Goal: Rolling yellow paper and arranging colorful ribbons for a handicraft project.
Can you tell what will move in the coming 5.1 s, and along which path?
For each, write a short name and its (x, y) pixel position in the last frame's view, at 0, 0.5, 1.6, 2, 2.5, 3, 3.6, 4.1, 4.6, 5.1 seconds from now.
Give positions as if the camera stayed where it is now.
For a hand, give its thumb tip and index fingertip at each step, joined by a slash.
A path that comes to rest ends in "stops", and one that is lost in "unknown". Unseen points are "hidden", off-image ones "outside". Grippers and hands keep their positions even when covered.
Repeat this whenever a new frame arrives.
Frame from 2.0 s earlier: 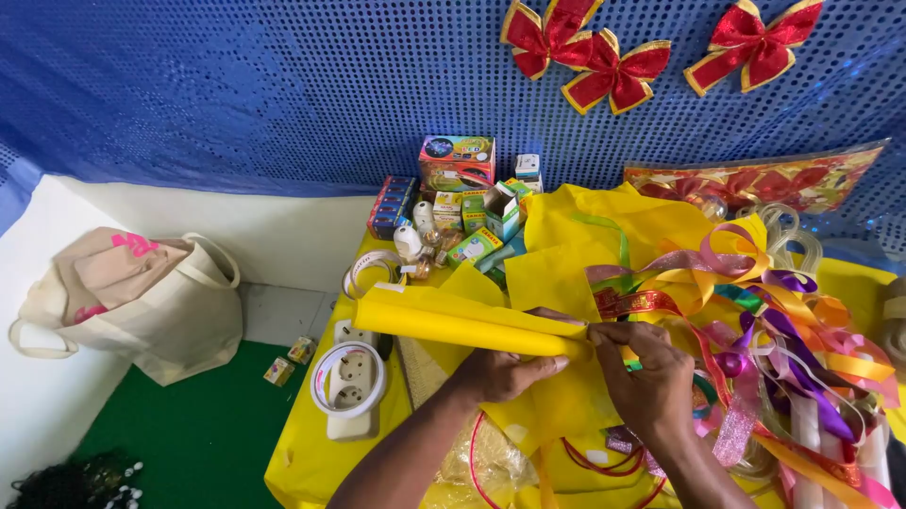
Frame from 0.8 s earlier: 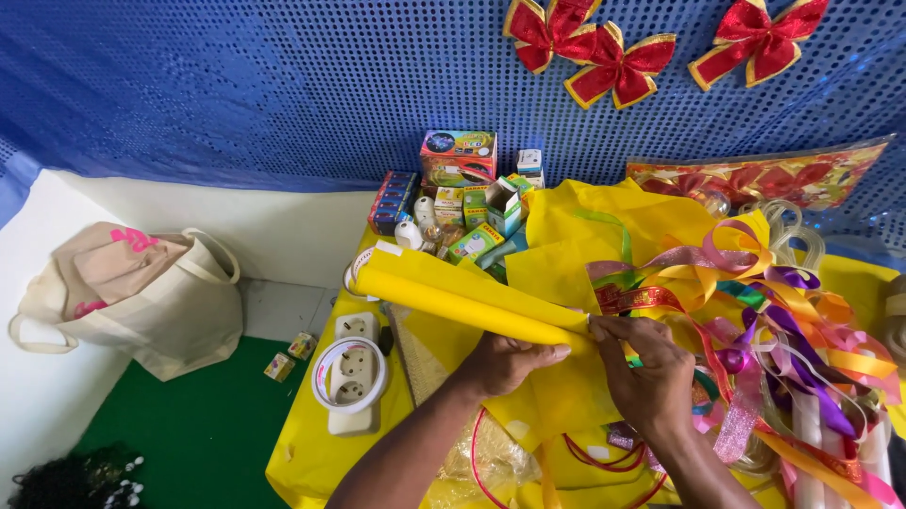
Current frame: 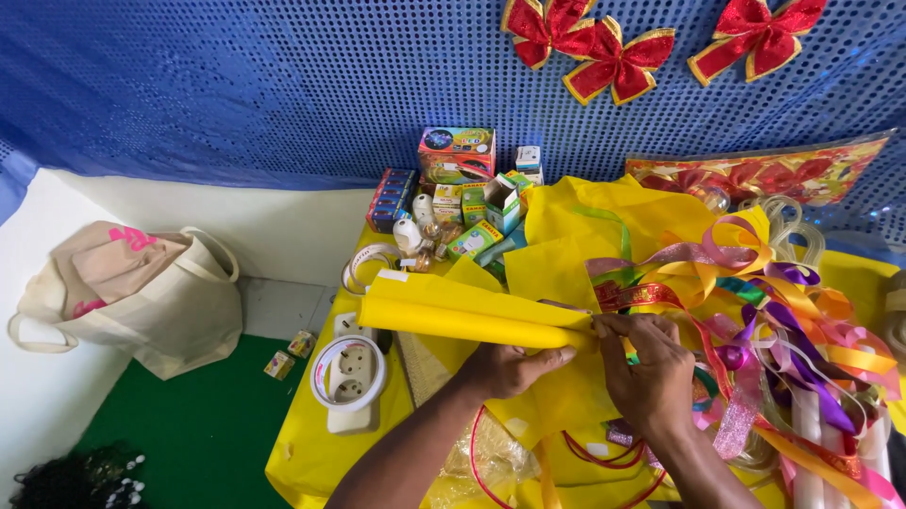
small white tape backing piece: (392, 276) (393, 291) (389, 264) (393, 274) (397, 295) (390, 255) (392, 260) (394, 260) (397, 241) (396, 255)
left hand: (565, 355)/(577, 350) (571, 354)/(582, 320) (571, 351)/(581, 354) (572, 355)/(584, 347) (572, 352)/(583, 319) (569, 351)/(579, 354) (570, 347)/(581, 309) (570, 351)/(582, 312) stops

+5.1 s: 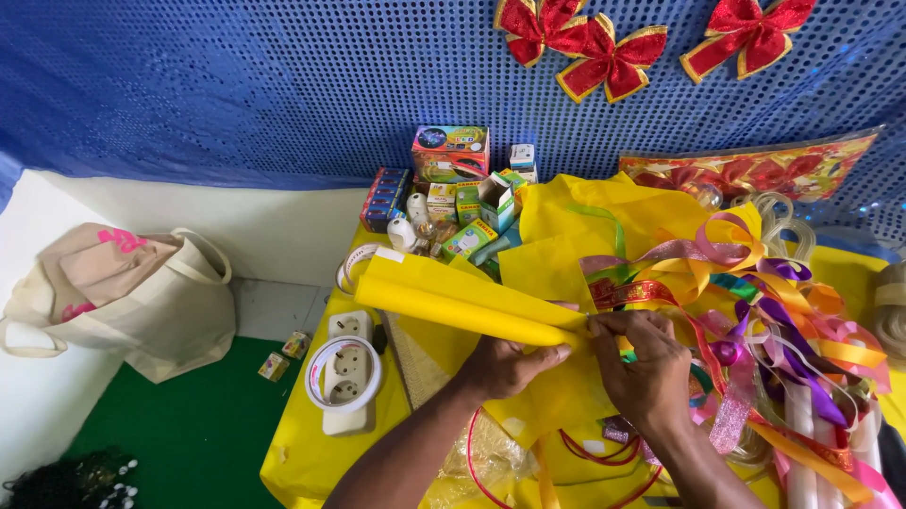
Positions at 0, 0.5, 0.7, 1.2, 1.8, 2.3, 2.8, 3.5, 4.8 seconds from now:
rolled yellow paper sheet: (473, 303) (479, 289) (472, 298) (473, 290) (461, 275) (479, 269) (531, 299) (569, 266) (557, 297)
small white tape backing piece: hidden hidden hidden (591, 320) (614, 285) (594, 445) hidden hidden hidden
small white tape backing piece: (389, 254) (399, 219) (387, 242) (394, 231) (375, 216) (424, 196) (518, 216) (593, 168) (587, 212)
left hand: (564, 350)/(572, 314) (555, 344)/(568, 308) (563, 349)/(576, 319) (564, 344)/(574, 322) (544, 323)/(542, 307) (550, 328)/(557, 310) (567, 379)/(577, 342) (561, 318)/(565, 287) (570, 237)/(571, 229)
right hand: (596, 329)/(595, 322) (595, 328)/(590, 323) (596, 328)/(596, 323) (598, 328)/(593, 323) (630, 288)/(618, 298) (608, 432)/(614, 448) (554, 330)/(569, 246) (557, 268)/(556, 254) (581, 241)/(586, 227)

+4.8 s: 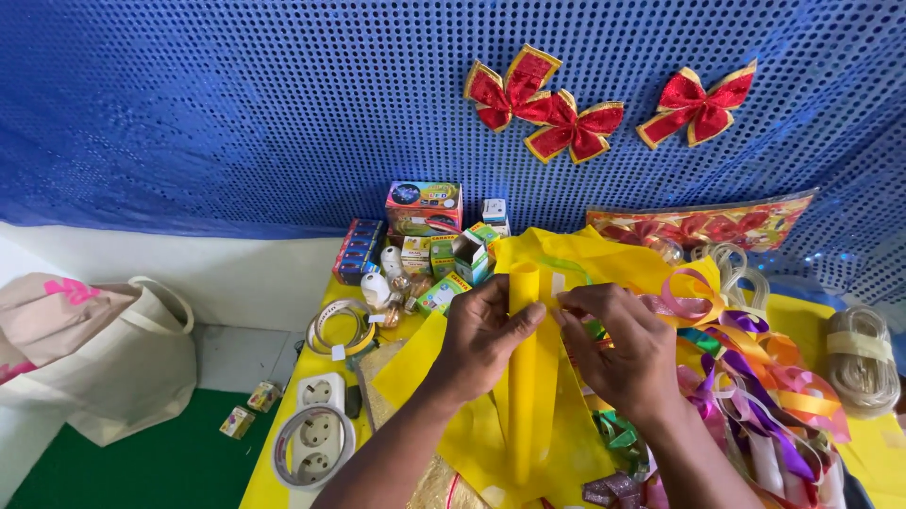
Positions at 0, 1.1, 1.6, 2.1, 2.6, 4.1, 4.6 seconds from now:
left hand: (544, 309)/(545, 299) (550, 316)/(549, 290) (560, 326)/(555, 294) stops
right hand: (555, 313)/(559, 301) (578, 308)/(562, 301) (578, 305)/(568, 302) (581, 298)/(567, 302) (579, 299)/(567, 297) (588, 303)/(572, 298) (586, 305)/(572, 299)

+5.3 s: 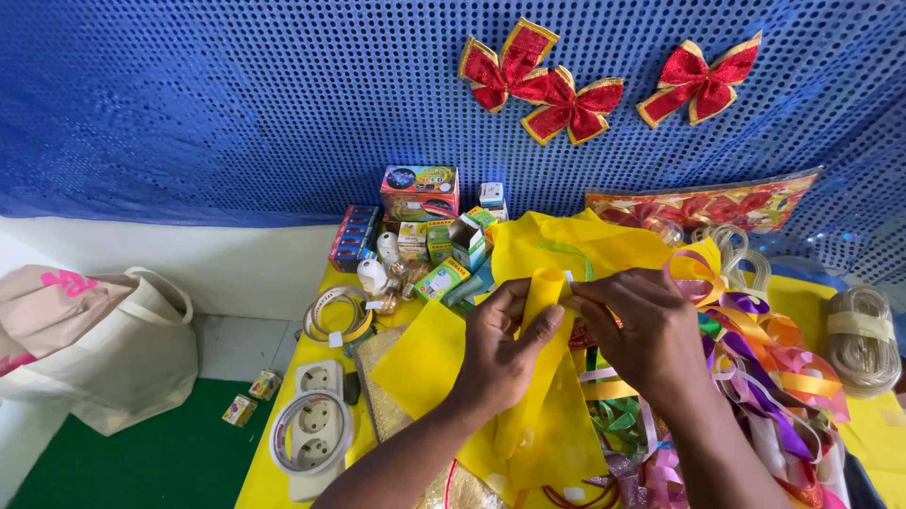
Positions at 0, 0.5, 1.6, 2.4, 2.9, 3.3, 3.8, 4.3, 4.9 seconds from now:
rolled yellow paper sheet: (538, 365) (534, 363) (536, 364) (535, 364) (536, 363) (537, 363) (536, 364) (536, 364) (511, 331)
small white tape backing piece: (569, 277) (563, 273) (564, 274) (562, 275) (563, 273) (564, 272) (566, 275) (575, 283) (554, 317)
left hand: (563, 313)/(561, 290) (553, 306)/(552, 283) (557, 309)/(554, 286) (556, 307)/(555, 285) (557, 308)/(553, 284) (558, 310)/(556, 287) (555, 307)/(558, 286) (554, 307)/(555, 287) (495, 269)/(495, 246)
right hand: (582, 295)/(568, 291) (584, 293)/(568, 287) (585, 292)/(571, 288) (591, 291)/(570, 284) (584, 294)/(571, 288) (574, 289)/(569, 286) (581, 296)/(579, 283) (586, 288)/(584, 285) (605, 293)/(601, 288)

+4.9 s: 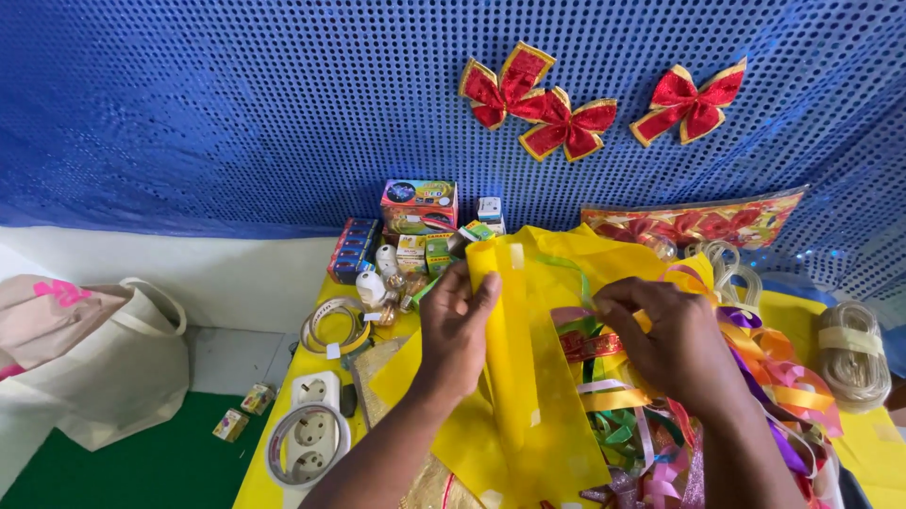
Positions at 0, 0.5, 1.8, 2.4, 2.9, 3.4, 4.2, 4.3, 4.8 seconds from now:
rolled yellow paper sheet: (511, 344) (416, 272) (462, 310) (480, 324) (499, 319) (477, 355) (475, 323) (457, 316) (444, 295)
small white tape backing piece: (552, 332) (536, 358) stops
left hand: (495, 282)/(495, 260) (310, 258)/(317, 217) (399, 278)/(445, 226) (465, 280)/(462, 259) (411, 272)/(470, 246) (444, 299)/(467, 261) (411, 254)/(381, 219) (376, 249)/(339, 225) (344, 252)/(312, 243)
right hand: (603, 306)/(599, 302) (596, 333)/(583, 328) (497, 375)/(491, 344) (511, 372)/(485, 345) (532, 348)/(495, 328) (502, 375)/(468, 345) (560, 331)/(489, 369) (589, 320)/(504, 353) (569, 366)/(541, 324)

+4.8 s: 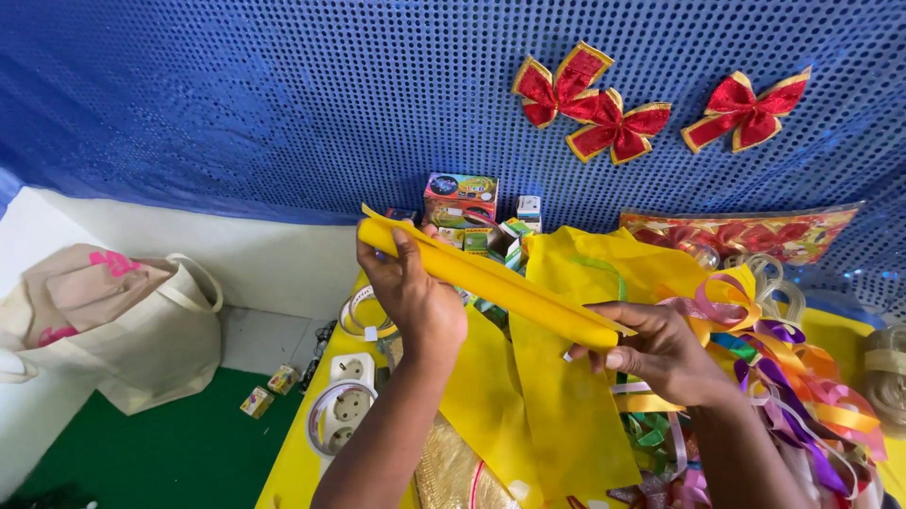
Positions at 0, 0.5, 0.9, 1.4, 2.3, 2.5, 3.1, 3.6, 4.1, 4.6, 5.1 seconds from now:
rolled yellow paper sheet: (490, 281) (487, 268) (507, 259) (504, 263) (495, 262) (489, 269) (481, 276) (503, 262) (502, 275) (497, 289) (512, 294)
left hand: (399, 232)/(367, 224) (407, 230)/(384, 215) (489, 244)/(462, 218) (490, 243)/(457, 225) (481, 238)/(452, 221) (486, 244)/(462, 229) (454, 248)/(457, 254) (498, 249)/(491, 235) (448, 239)/(474, 223) (473, 251)/(488, 245) (499, 258)/(505, 256)
right hand: (608, 359)/(582, 317) (611, 322)/(585, 301) (628, 305)/(604, 292) (613, 301)/(599, 285) (597, 328)/(586, 294) (602, 317)/(590, 288) (593, 313)/(582, 283) (580, 316)/(585, 278) (588, 334)/(563, 330) (527, 351)/(529, 346) (530, 343)/(538, 338)

